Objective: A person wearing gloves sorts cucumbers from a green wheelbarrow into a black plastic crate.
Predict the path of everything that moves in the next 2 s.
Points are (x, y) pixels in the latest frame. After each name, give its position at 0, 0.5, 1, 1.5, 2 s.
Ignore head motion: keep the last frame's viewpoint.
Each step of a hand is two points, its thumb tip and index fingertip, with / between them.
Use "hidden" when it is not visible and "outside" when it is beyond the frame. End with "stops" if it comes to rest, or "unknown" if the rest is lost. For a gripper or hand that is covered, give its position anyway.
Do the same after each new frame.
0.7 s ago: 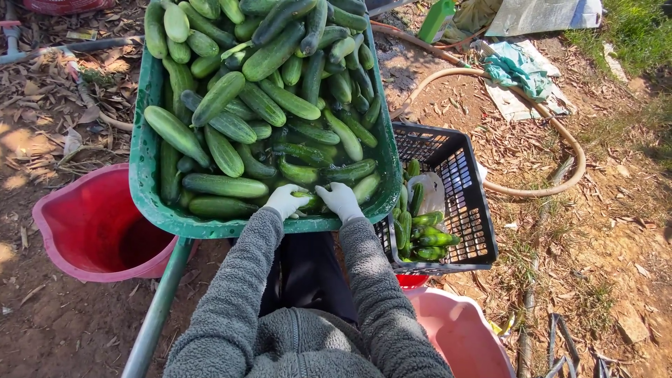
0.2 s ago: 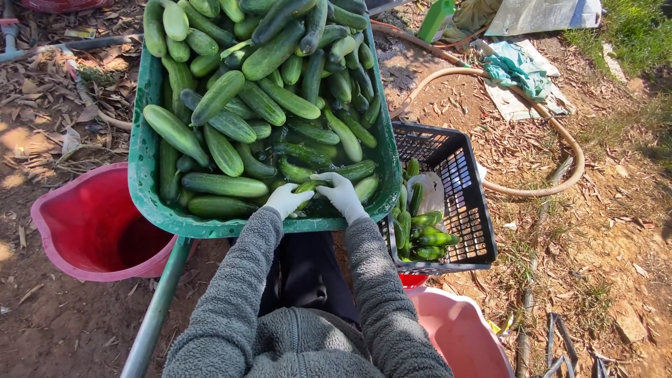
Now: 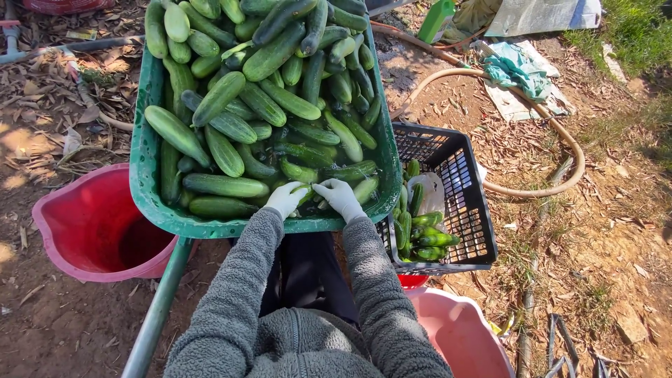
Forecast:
left hand: (308, 190)/(304, 185) (310, 205)/(305, 184) (309, 182)/(301, 188) (303, 210)/(302, 193) (313, 205)/(319, 182)

